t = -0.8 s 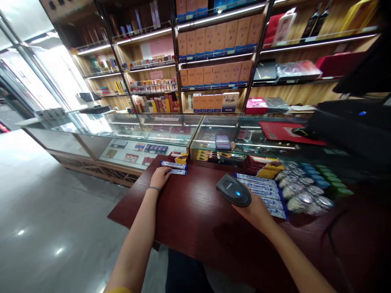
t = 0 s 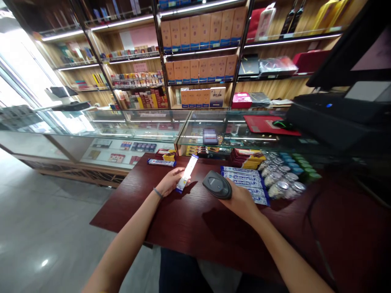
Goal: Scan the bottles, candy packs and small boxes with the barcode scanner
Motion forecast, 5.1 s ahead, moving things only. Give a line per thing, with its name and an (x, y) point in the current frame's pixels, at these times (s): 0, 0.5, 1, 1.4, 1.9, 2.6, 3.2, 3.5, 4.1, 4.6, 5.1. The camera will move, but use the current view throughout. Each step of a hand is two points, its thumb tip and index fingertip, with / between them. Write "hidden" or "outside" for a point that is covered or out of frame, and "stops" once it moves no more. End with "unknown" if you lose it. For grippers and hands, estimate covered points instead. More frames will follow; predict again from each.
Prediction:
gray handheld barcode scanner: (218, 186) (233, 174) (277, 166) (297, 167) (262, 170) (225, 172) (221, 180) (226, 174) (222, 177) (273, 157) (310, 160)
blue and white candy pack: (187, 173) (191, 168) (237, 170) (250, 172) (243, 171) hidden hidden hidden hidden hidden hidden
blue and white candy pack: (161, 163) (161, 163) (161, 163) (161, 163) (161, 163) (163, 162) (168, 162) (185, 169) (189, 171) (234, 168) (257, 171)
left hand: (186, 173)/(188, 172) (189, 170)/(190, 166) (227, 173)/(232, 170) (240, 175)/(246, 174) (229, 169)/(235, 165) (166, 166)/(169, 161) (169, 164)/(171, 162) (186, 164)/(186, 164) (190, 167)/(191, 166) (223, 170)/(226, 167) (242, 172)/(247, 171)
right hand: (219, 194)/(219, 182) (232, 186)/(235, 175) (272, 176)/(275, 162) (289, 175)/(292, 164) unknown

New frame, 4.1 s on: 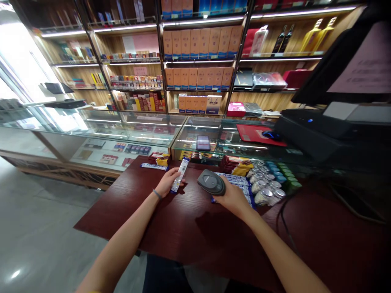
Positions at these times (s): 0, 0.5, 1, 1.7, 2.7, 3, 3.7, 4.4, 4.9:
gray handheld barcode scanner: (211, 182) (257, 166) (289, 170) (263, 167) (212, 182) (215, 181) (211, 184) (247, 178) (290, 193)
blue and white candy pack: (180, 176) (222, 174) (243, 178) (237, 178) hidden hidden hidden hidden hidden
blue and white candy pack: (154, 167) (154, 167) (154, 167) (154, 167) (160, 169) (172, 169) (183, 172) (206, 168) (232, 179)
left hand: (182, 172)/(182, 170) (213, 176)/(216, 173) (231, 178)/(236, 177) (195, 166)/(198, 162) (157, 171)/(160, 168) (168, 170)/(170, 170) (182, 172)/(183, 168) (203, 174)/(204, 169) (227, 183)/(233, 181)
right hand: (214, 193)/(214, 181) (254, 177)/(255, 162) (285, 180)/(281, 171) (257, 177)/(253, 168) (211, 192)/(210, 184) (213, 191)/(213, 182) (212, 193)/(211, 181) (244, 190)/(248, 173) (283, 204)/(287, 191)

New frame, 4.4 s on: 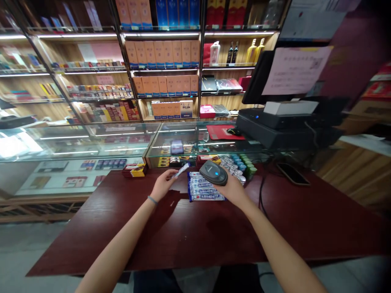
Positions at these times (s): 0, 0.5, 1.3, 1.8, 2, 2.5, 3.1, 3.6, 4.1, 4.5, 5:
gray handheld barcode scanner: (213, 173) (245, 178) (240, 169) (212, 165) (201, 164) (182, 178) (187, 186) (195, 182) (194, 182) (223, 157) (254, 147)
blue and white candy pack: (181, 171) (206, 176) (203, 176) (203, 176) (203, 176) hidden hidden hidden hidden hidden hidden
small red and yellow box: (134, 167) (134, 167) (134, 167) (134, 167) (134, 167) (134, 169) (149, 166) (160, 173) (161, 173) (172, 166) (213, 157)
left hand: (178, 177)/(178, 173) (201, 181)/(206, 178) (193, 175)/(197, 171) (143, 172)/(147, 166) (137, 174)/(139, 166) (138, 176)/(142, 168) (146, 169)/(144, 167) (158, 177)/(156, 175) (159, 176)/(156, 175) (171, 169)/(168, 164) (212, 162)/(215, 158)
right hand: (212, 183)/(213, 168) (241, 188)/(243, 177) (238, 178)/(240, 169) unknown

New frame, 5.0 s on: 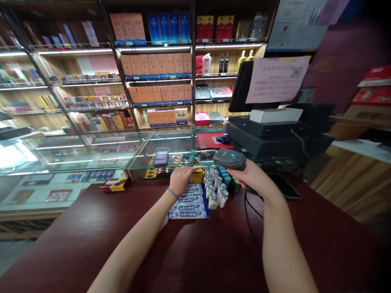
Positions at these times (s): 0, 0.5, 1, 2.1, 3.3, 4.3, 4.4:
gray handheld barcode scanner: (230, 160) (232, 159) (199, 169) (165, 200) (167, 195) (228, 154) (231, 153)
small red and yellow box: (114, 183) (114, 183) (114, 183) (112, 184) (133, 188) (195, 166) (197, 167)
left hand: (192, 174)/(196, 171) (196, 177)/(201, 170) (148, 180)/(152, 173) (116, 189)/(120, 184) (134, 190)/(132, 189) (194, 170)/(195, 170) (197, 171)/(199, 170)
right hand: (226, 171)/(228, 166) (228, 170)/(230, 166) (193, 182)/(195, 182) (168, 210)/(165, 201) (170, 206)/(169, 194) (221, 166)/(226, 162) (223, 166)/(228, 162)

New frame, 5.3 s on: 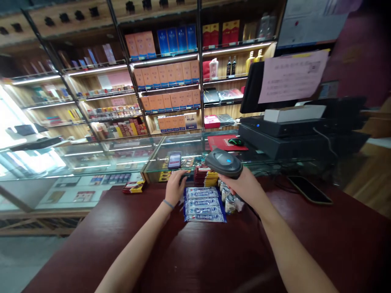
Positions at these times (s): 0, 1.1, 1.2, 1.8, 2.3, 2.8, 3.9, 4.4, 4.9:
gray handheld barcode scanner: (224, 164) (183, 197) (184, 196) (188, 189) (183, 199) (186, 190) (245, 156) (245, 156) (219, 163)
small red and yellow box: (134, 185) (133, 186) (135, 187) (158, 188) (158, 189) (159, 189) (212, 168) (211, 166) (201, 168)
left hand: (185, 178)/(188, 171) (142, 192)/(144, 185) (141, 192)/(145, 186) (154, 188)/(153, 187) (156, 193)/(153, 191) (160, 193)/(155, 190) (212, 173)/(210, 170) (213, 175)/(213, 168) (173, 183)/(171, 179)
right hand: (219, 174)/(217, 168) (183, 206)/(181, 194) (183, 206)/(182, 195) (185, 199)/(186, 189) (186, 209)/(185, 196) (189, 201)/(189, 190) (239, 167)/(243, 164) (239, 167)/(244, 165) (214, 174)/(220, 179)

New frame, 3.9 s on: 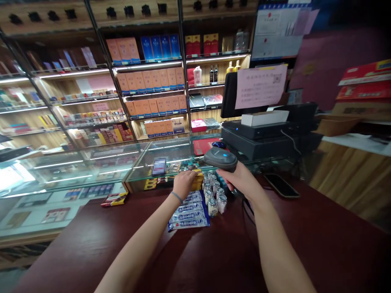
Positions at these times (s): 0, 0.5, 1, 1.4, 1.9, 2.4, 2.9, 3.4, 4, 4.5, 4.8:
gray handheld barcode scanner: (221, 160) (221, 159) (198, 168) (171, 192) (164, 206) (168, 202) (167, 200) (166, 204) (169, 194) (202, 167) (222, 161)
small red and yellow box: (193, 173) (192, 171) (181, 174) hidden hidden hidden hidden hidden hidden hidden hidden
small red and yellow box: (115, 198) (115, 198) (115, 198) (115, 198) (115, 198) (120, 199) (126, 201) (133, 195) (134, 194) (154, 177) (183, 169)
left hand: (195, 177)/(193, 175) (196, 180)/(195, 173) (156, 191)/(153, 187) (128, 204)/(126, 197) (129, 204)/(126, 196) (130, 204)/(130, 199) (115, 199)/(119, 199) (123, 202)/(124, 201) (127, 198)/(126, 199) (151, 174)/(150, 171) (182, 170)/(183, 168)
right hand: (216, 170)/(220, 168) (216, 171)/(221, 168) (193, 179)/(199, 184) (167, 203)/(169, 198) (162, 216)/(162, 207) (164, 214)/(167, 207) (163, 212)/(166, 208) (165, 215)/(165, 202) (168, 206)/(169, 194) (198, 179)/(200, 167) (217, 172)/(219, 166)

